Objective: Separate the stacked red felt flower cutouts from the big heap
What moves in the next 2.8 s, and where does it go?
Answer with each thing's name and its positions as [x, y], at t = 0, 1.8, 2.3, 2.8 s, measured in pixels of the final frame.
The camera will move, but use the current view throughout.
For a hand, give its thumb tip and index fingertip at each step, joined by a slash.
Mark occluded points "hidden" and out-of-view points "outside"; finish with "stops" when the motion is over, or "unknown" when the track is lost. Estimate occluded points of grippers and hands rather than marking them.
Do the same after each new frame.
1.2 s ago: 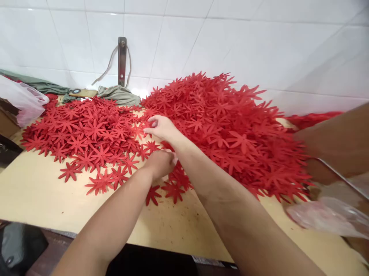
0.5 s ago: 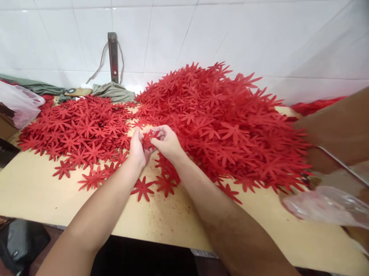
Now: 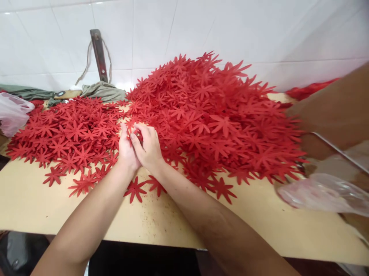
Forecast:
stack of red felt flower cutouts: [135, 135] hidden [137, 134] [143, 135]
left hand: [122, 124]/[137, 129] [132, 126]/[148, 118] [127, 127]/[141, 127] [131, 126]/[142, 121]
right hand: [133, 135]/[134, 126] [137, 125]/[128, 115] [135, 132]/[130, 127] [146, 129]/[137, 123]

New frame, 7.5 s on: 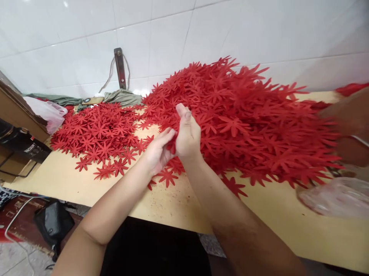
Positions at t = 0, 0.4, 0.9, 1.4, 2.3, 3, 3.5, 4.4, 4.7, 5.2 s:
stack of red felt flower cutouts: [172, 143] [156, 137] [158, 139] [158, 140] [164, 139] [167, 138] [153, 135] [169, 136] [168, 135] [143, 131]
left hand: [175, 132]/[180, 129] [160, 135]/[156, 132] [154, 133]/[158, 134] [152, 137]/[155, 135] [160, 136]/[159, 131] [166, 138]/[164, 140] [149, 133]/[149, 136] [169, 139]/[163, 135] [169, 137]/[166, 141] [144, 129]/[139, 133]
right hand: [188, 113]/[175, 104] [181, 125]/[176, 124] unknown

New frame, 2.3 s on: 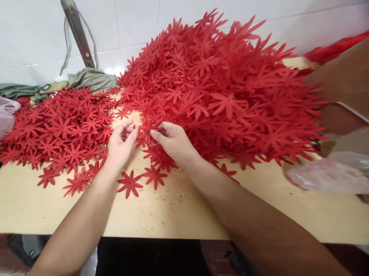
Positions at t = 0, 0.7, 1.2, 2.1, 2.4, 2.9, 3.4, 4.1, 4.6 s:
stack of red felt flower cutouts: [144, 133] [147, 131] [130, 129] [149, 128] [148, 128] [116, 126] [135, 130] [149, 130] [145, 131]
left hand: [139, 130]/[136, 122] [146, 132]/[144, 134] [125, 126]/[125, 131] [149, 133]/[141, 128] [148, 131]/[146, 136] [116, 122]/[112, 129] [136, 127]/[130, 131] [152, 136]/[143, 127] [146, 131]/[140, 135]
right hand: [146, 131]/[150, 133] [140, 139]/[142, 137] [145, 138]/[150, 140] [148, 129]/[154, 137] [142, 135]/[144, 139] [145, 138]/[150, 139] [158, 126]/[158, 129] [151, 130]/[153, 133] [143, 135]/[149, 136]

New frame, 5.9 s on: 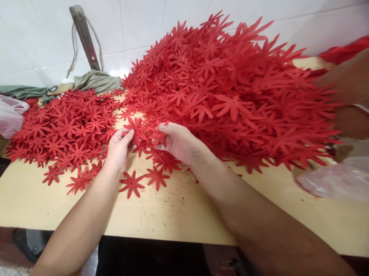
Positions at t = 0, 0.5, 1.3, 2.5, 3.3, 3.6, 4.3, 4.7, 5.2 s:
stack of red felt flower cutouts: [137, 130] [139, 132] [141, 135] [148, 136] [148, 136] [149, 136] [150, 134] [151, 137] [150, 134]
left hand: [137, 130]/[132, 133] [138, 132]/[134, 132] [139, 136]/[135, 133] [153, 136]/[145, 131] [148, 137]/[144, 127] [148, 137]/[142, 127] [151, 135]/[147, 133] [145, 133]/[144, 137] [143, 137]/[145, 131]
right hand: [156, 128]/[159, 130] [152, 128]/[160, 132] [157, 126]/[160, 130] [141, 143]/[143, 142] [162, 119]/[167, 127] [162, 116]/[173, 133] [151, 135]/[151, 137] [164, 119]/[165, 123] [163, 126]/[165, 127]

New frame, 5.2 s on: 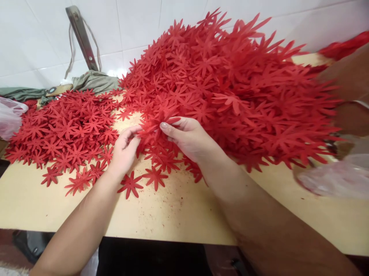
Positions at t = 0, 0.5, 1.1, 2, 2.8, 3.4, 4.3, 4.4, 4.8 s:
left hand: [141, 137]/[143, 131] [144, 131]/[138, 137] [151, 137]/[142, 139] [149, 136]/[140, 138] [148, 142]/[149, 135] [145, 133]/[144, 143] [146, 133]/[142, 135] [140, 130]/[136, 133] [141, 131]/[136, 133]
right hand: [160, 126]/[162, 127] [160, 124]/[162, 126] [158, 125]/[161, 126] [170, 113]/[175, 117] [151, 129]/[157, 127] [159, 119]/[165, 124] [148, 134]/[150, 139] [148, 134]/[151, 140] [150, 131]/[151, 129]

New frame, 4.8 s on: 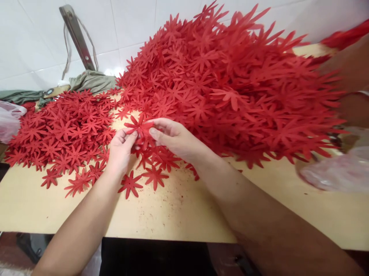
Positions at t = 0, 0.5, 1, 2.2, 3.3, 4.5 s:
stack of red felt flower cutouts: [140, 129] [121, 123] [133, 126] [140, 132] [142, 133] [144, 134]
left hand: [139, 130]/[133, 133] [123, 126]/[119, 130] [134, 134]/[129, 130] [143, 134]/[138, 137] [142, 132]/[133, 131] [145, 132]/[135, 130]
right hand: [147, 131]/[148, 128] [170, 110]/[175, 114] [160, 125]/[170, 119] [140, 136]/[140, 132] [162, 114]/[170, 115] [142, 135]/[143, 126]

